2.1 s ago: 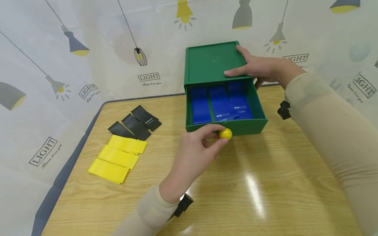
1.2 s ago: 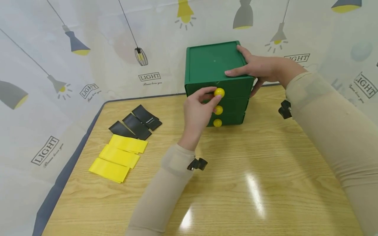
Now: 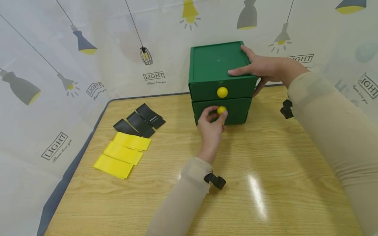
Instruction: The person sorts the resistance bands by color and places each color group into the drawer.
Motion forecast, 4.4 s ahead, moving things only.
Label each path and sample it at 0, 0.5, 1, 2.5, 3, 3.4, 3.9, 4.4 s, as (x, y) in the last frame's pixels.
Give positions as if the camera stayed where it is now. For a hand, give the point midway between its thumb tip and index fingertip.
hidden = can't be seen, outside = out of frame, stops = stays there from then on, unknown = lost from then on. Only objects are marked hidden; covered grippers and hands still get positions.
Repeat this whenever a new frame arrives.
green drawer with yellow knob: (223, 108) (223, 113) (224, 118) (227, 129) stops
left hand: (222, 109) (223, 117) (224, 127) (228, 148) (218, 144) (147, 116) (110, 139) (107, 158)

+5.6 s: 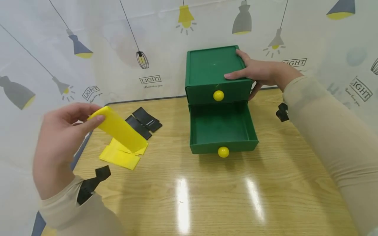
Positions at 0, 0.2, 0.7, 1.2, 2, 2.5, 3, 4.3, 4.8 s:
yellow resistance band: (120, 129) (136, 116) (172, 116) (209, 115) (243, 127) (243, 127) (239, 124) stops
left hand: (108, 114) (129, 105) (168, 98) (207, 98) (240, 103) (237, 106) (236, 112) (163, 101) (117, 122)

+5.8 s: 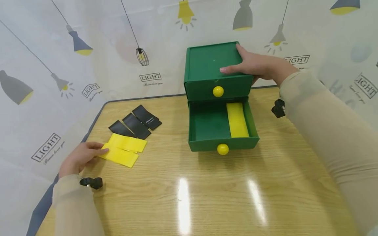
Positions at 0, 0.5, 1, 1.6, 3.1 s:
yellow resistance band: (119, 156) (117, 155) (110, 151) (104, 138) (177, 99)
left hand: (111, 146) (109, 147) (101, 140) (100, 127) (171, 85)

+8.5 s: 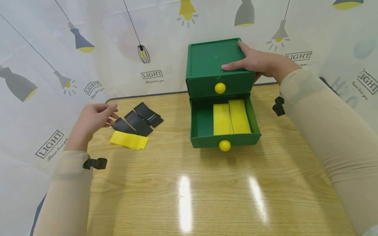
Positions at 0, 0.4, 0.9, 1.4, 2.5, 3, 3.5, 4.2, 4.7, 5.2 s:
yellow resistance band: (129, 140) (129, 140) (129, 140) (129, 141) (127, 141) (127, 142) (125, 141) (123, 141) (116, 134) (129, 114)
left hand: (123, 108) (119, 122) (119, 136) (120, 138) (117, 138) (117, 138) (117, 137) (116, 137) (114, 120) (130, 97)

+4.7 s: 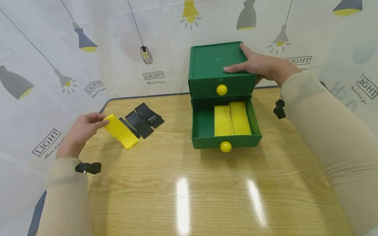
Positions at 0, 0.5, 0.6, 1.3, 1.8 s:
yellow resistance band: (121, 132) (138, 111) (145, 110) (188, 115) (203, 114)
left hand: (115, 119) (132, 97) (139, 94) (182, 96) (201, 94)

